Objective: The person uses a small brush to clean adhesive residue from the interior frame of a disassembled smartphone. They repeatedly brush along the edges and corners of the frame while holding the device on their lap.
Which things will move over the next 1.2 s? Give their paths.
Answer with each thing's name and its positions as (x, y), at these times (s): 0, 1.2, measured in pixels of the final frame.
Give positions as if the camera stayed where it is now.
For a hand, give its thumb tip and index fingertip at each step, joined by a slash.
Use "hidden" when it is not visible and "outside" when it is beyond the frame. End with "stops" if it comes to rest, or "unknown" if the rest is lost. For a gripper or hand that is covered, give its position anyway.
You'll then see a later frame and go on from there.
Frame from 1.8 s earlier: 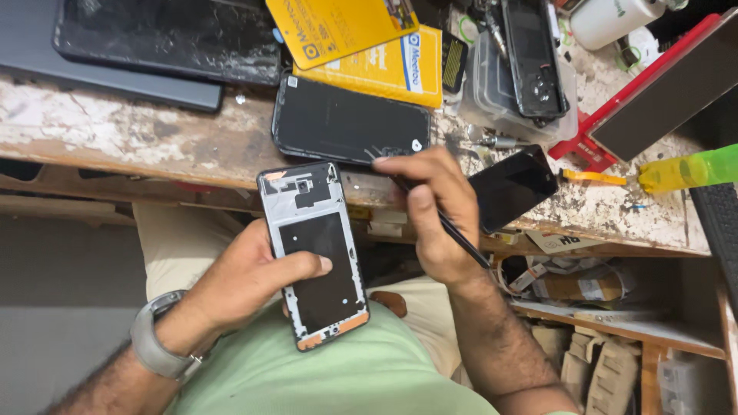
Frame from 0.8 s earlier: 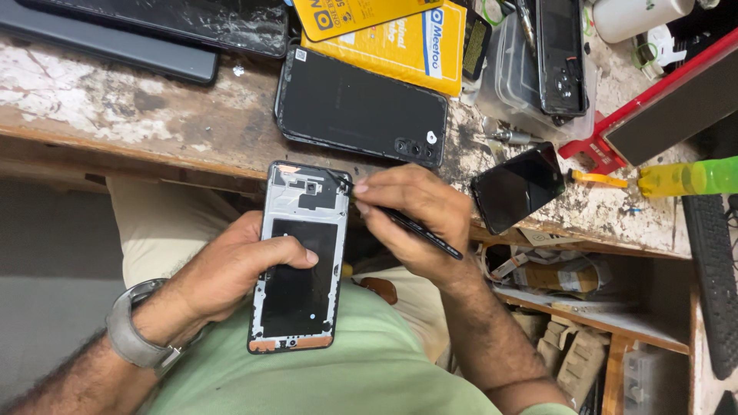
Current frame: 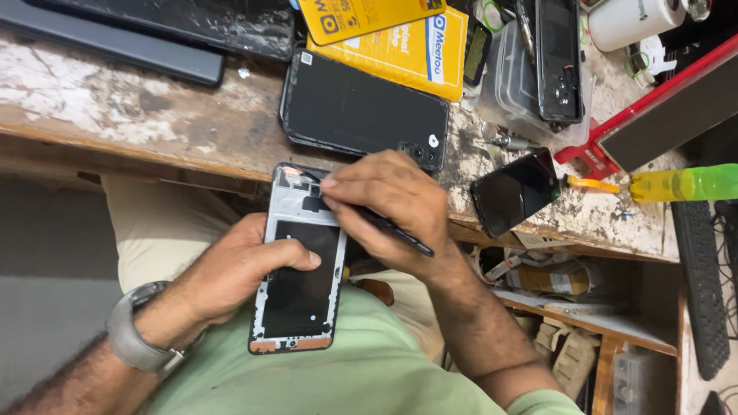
black tweezers: (371, 216) (364, 201)
right hand: (341, 205)/(342, 192) (324, 201)/(323, 188)

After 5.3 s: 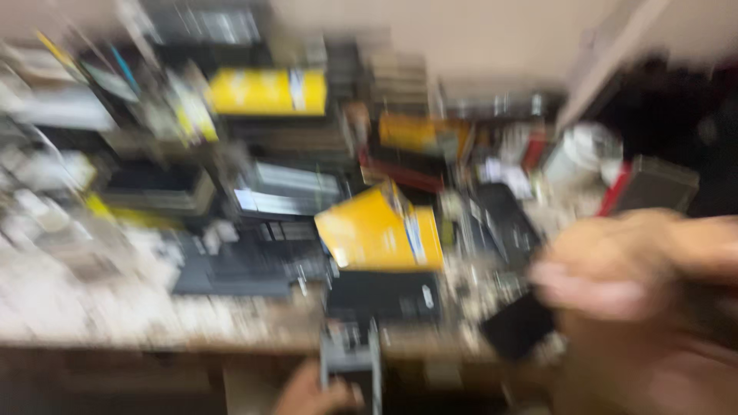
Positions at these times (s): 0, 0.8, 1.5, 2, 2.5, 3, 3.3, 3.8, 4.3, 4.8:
disassembled smartphone frame: (351, 375) outside outside outside outside outside outside outside outside outside
black tweezers: hidden (430, 372) (417, 373) (418, 364) (386, 368) (402, 363) (395, 363) (385, 366) (438, 345) (510, 363)
left hand: (352, 400)/(363, 382) outside/(370, 412) outside/(376, 414) outside/(375, 408) outside/(376, 411) outside/(374, 406) outside/(374, 408) outside/(375, 406) outside/(372, 405) outside/(361, 413)
right hand: (656, 336)/(620, 293) (403, 370)/(401, 356) (396, 373)/(392, 356) (385, 366)/(380, 352) (368, 366)/(362, 354) (368, 364)/(362, 351) (361, 363)/(356, 350) (356, 368)/(350, 359) (393, 349)/(396, 340) (447, 349)/(438, 342)

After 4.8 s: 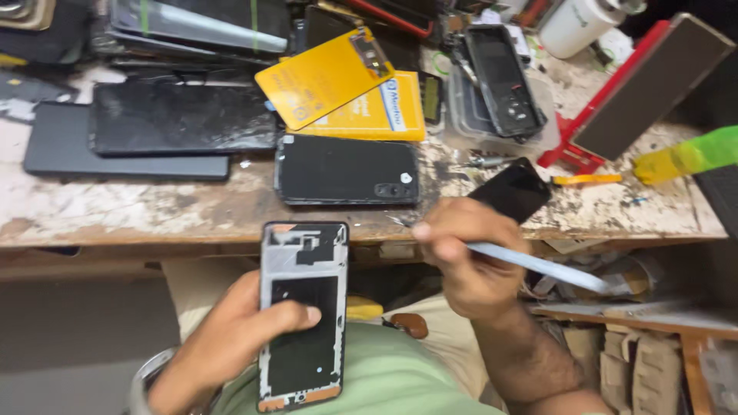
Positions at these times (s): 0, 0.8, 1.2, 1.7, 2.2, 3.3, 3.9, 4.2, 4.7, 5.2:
disassembled smartphone frame: (303, 316) (323, 337) (327, 339) (329, 339) (331, 334) (325, 322) (313, 311) (309, 313) (299, 308) (303, 309)
black tweezers: (502, 254) (394, 244) (386, 249) (393, 250) (398, 237) (445, 252) (409, 249) (418, 249) (427, 244) (413, 243)
left hand: (310, 319)/(323, 295) (329, 337)/(344, 327) (332, 337)/(346, 332) (335, 338)/(348, 332) (338, 336)/(352, 331) (331, 325)/(347, 314) (320, 313)/(332, 305) (316, 314)/(331, 301) (304, 309)/(316, 292) (309, 309)/(324, 292)
right hand: (431, 240)/(420, 232) (344, 251)/(362, 241) (339, 250)/(365, 242) (345, 251)/(364, 239) (354, 231)/(368, 223) (392, 229)/(417, 221) (371, 234)/(388, 225) (376, 224)/(396, 220) (392, 207)/(413, 209) (363, 240)/(386, 220)

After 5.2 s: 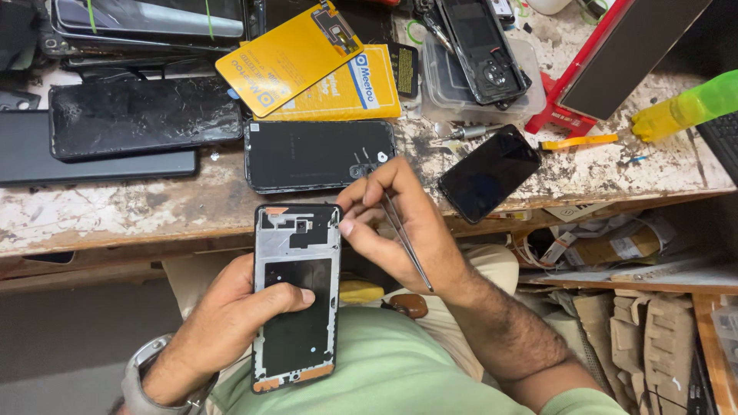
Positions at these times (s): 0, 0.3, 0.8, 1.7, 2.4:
disassembled smartphone frame: (296, 296) (298, 293) (298, 292) (227, 257) (266, 254)
black tweezers: (398, 224) (384, 228) (384, 239) (439, 274) (407, 266)
left hand: (301, 297)/(316, 279) (304, 296)/(318, 280) (306, 297)/(321, 277) (248, 274)/(234, 230) (294, 266)/(291, 253)
right hand: (347, 225)/(368, 203) (337, 217)/(361, 201) (338, 251)/(360, 218) (404, 259)/(407, 231) (373, 258)/(377, 246)

